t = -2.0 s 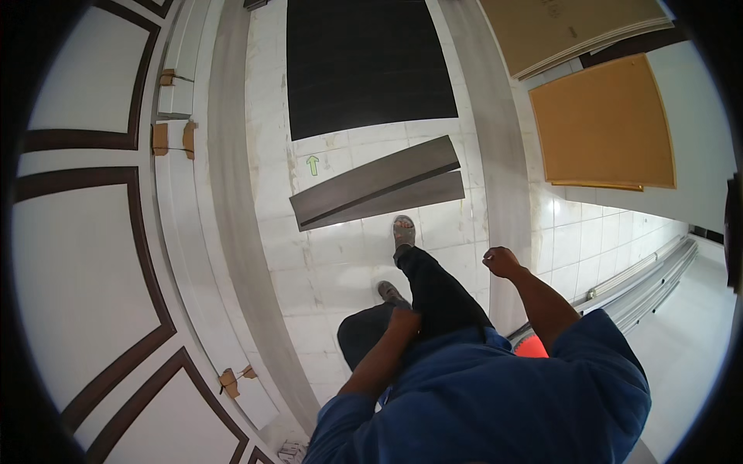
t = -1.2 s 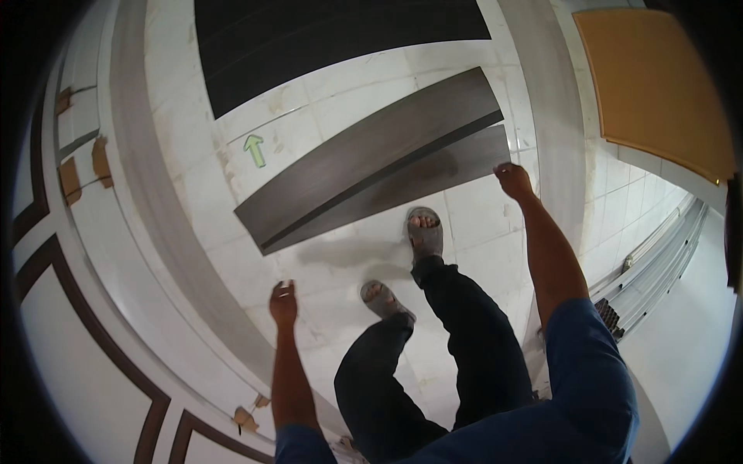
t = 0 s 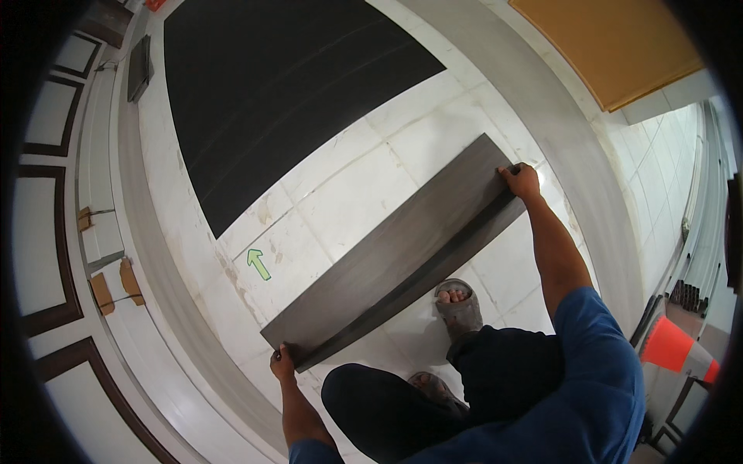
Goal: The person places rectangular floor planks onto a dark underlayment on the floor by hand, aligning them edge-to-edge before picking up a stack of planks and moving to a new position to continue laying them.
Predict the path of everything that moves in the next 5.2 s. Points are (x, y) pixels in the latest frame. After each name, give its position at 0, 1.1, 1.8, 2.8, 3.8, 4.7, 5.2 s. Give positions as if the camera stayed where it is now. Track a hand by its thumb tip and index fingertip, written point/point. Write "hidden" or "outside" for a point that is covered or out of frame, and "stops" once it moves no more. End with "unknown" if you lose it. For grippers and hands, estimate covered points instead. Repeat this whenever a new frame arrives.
grey wood-look plank with black backing: (389, 249) (400, 275) (367, 223) (348, 186) (354, 166) (340, 171) (341, 169)
left hand: (280, 345)/(278, 349) (284, 353)/(280, 354) (240, 317)/(236, 318) (316, 280)/(280, 267) unknown
right hand: (504, 167)/(517, 170) (545, 198)/(547, 202) (502, 128)/(511, 121) (449, 156)/(461, 131) (435, 140)/(449, 116) (442, 134)/(450, 111) (441, 133)/(449, 112)

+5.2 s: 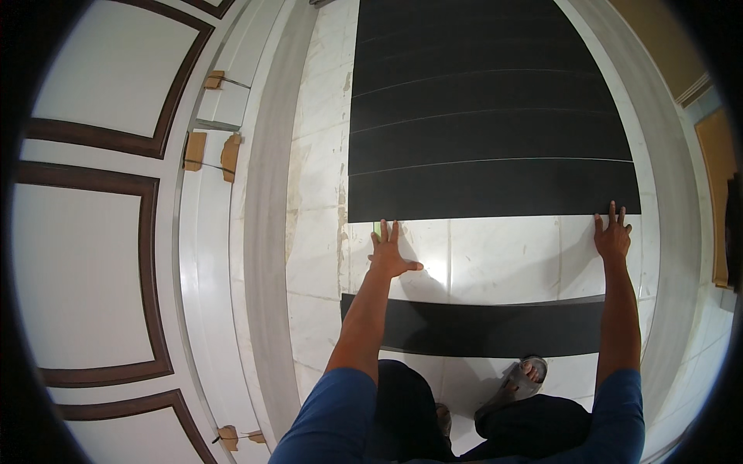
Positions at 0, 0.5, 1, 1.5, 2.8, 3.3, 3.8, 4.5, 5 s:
grey wood-look plank with black backing: (497, 188) (494, 190) (521, 191) (506, 186) stops
grey wood-look plank with black backing: (483, 329) (483, 329) (483, 329) (483, 329) (491, 326) (487, 322) (503, 263) (495, 247) (500, 242)
left hand: (419, 269)/(396, 220) (415, 270)/(391, 222) (416, 270)/(393, 223) (413, 266)/(395, 224) (352, 307)/(340, 309) (332, 304)/(327, 306) (338, 265)/(334, 255) (374, 263)/(349, 245) (370, 256)/(349, 243)
right hand: (599, 216)/(614, 202) (595, 217)/(611, 202) (603, 229)/(621, 213) (588, 247)/(607, 231) (614, 327)/(628, 333) (631, 318)/(629, 331) (645, 261)/(646, 265) (624, 254)/(637, 246) unknown

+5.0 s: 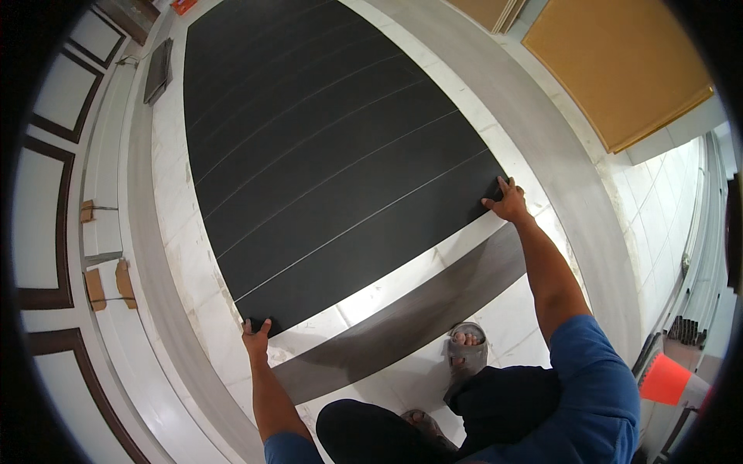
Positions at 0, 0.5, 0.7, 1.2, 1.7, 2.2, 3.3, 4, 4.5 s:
grey wood-look plank with black backing: (406, 321) (406, 321) (406, 321) (404, 325) (402, 324) (406, 330) (395, 298) stops
left hand: (268, 321)/(248, 319) (263, 318)/(247, 314) (264, 318)/(249, 314) (276, 376)/(266, 387) (265, 388)/(262, 389) (239, 389)/(249, 389) (281, 354)/(264, 345) (292, 356)/(268, 350) (290, 353)/(267, 349)

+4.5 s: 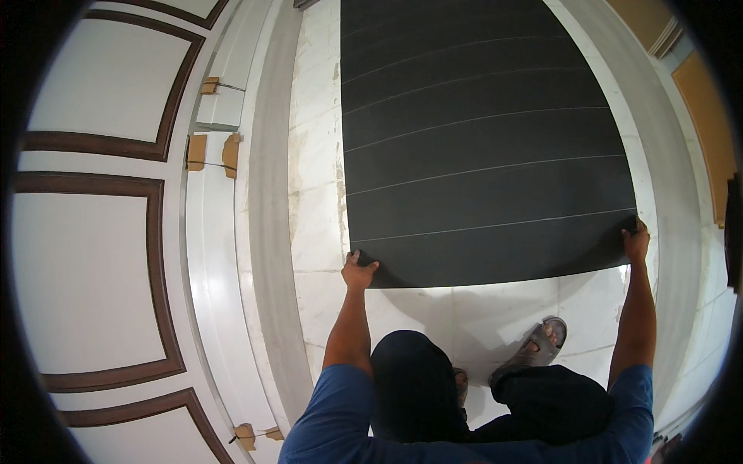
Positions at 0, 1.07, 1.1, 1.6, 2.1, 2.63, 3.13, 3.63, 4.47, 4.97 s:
grey wood-look plank with black backing: (497, 254) (501, 240) (502, 240) (504, 242) (504, 242) (504, 242) (504, 242) (504, 242) hidden hidden
left hand: (378, 263)/(357, 251) (371, 261)/(353, 248) (373, 261)/(353, 248) (372, 331)/(347, 309) (326, 442)/(335, 429) (263, 455)/(260, 426) (210, 359)/(213, 348) (164, 266)/(175, 266) (195, 141)/(203, 150) (196, 37)/(200, 44)
right hand: (626, 231)/(637, 215) (621, 232)/(635, 217) (622, 233)/(635, 218) (597, 300)/(608, 287) outside outside outside (345, 300)/(370, 307) (282, 4)/outside (290, 8)/(296, 11)

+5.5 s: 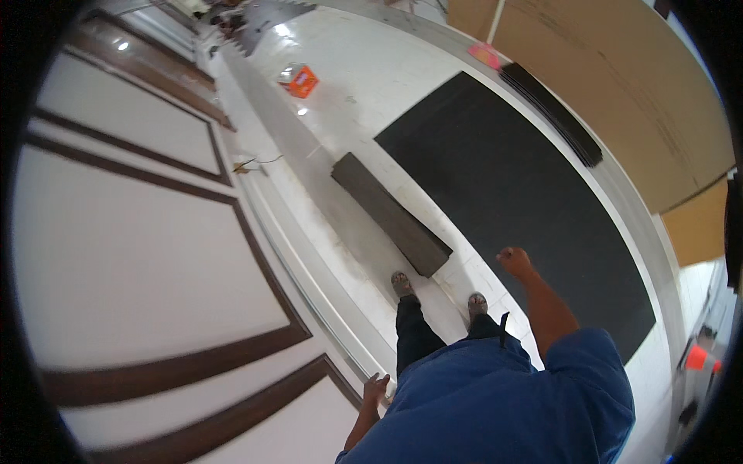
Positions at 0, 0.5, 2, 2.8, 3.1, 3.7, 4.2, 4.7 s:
stack of grey floor planks: (391, 215) (391, 215) (401, 228) (435, 333) (478, 377) (550, 429) (592, 430) (599, 462)
left hand: (387, 375)/(378, 375) (349, 304)/(346, 305) (377, 254)/(382, 268) (410, 258)/(431, 275) unknown
right hand: (498, 259)/(504, 254) (448, 285)/(462, 282) (441, 287)/(447, 288) (453, 432)/(466, 427) (501, 456)/(481, 449) outside outside outside

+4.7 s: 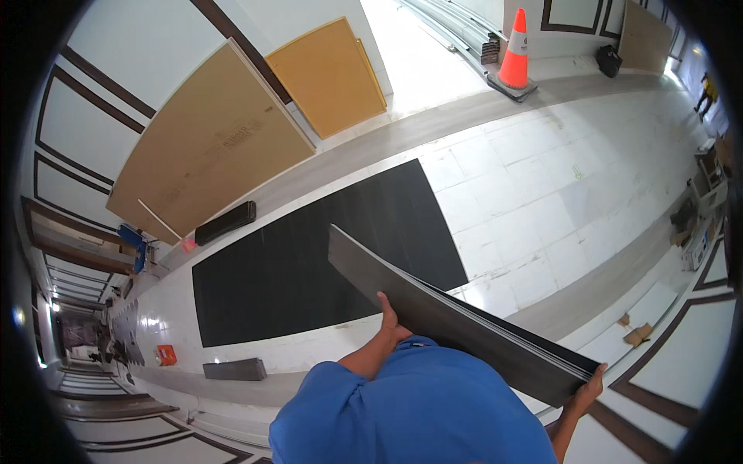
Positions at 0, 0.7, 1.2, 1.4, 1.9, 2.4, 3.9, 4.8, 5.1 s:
stack of grey floor planks: (453, 324) (547, 204) (573, 178) (577, 179) (553, 189) (513, 197) (504, 203) stops
grey wood-look plank with black backing: hidden hidden hidden hidden hidden hidden (515, 221) (481, 203) (470, 207)
left hand: (379, 292)/(416, 294) (482, 219)/(499, 209) (561, 242)/(553, 230) (583, 244)/(573, 232) (579, 245)/(569, 240) (535, 239)/(529, 233) (537, 284)/(545, 296) (501, 292)/(502, 292) (491, 281)/(491, 291)
right hand: (607, 364)/(587, 370) (634, 141)/(632, 158) (567, 88)/(578, 96) (551, 86)/(563, 89) (496, 119)/(503, 118) (473, 143)/(474, 143) (488, 158)/(488, 151) (447, 134)/(445, 136) (440, 150)/(433, 146)

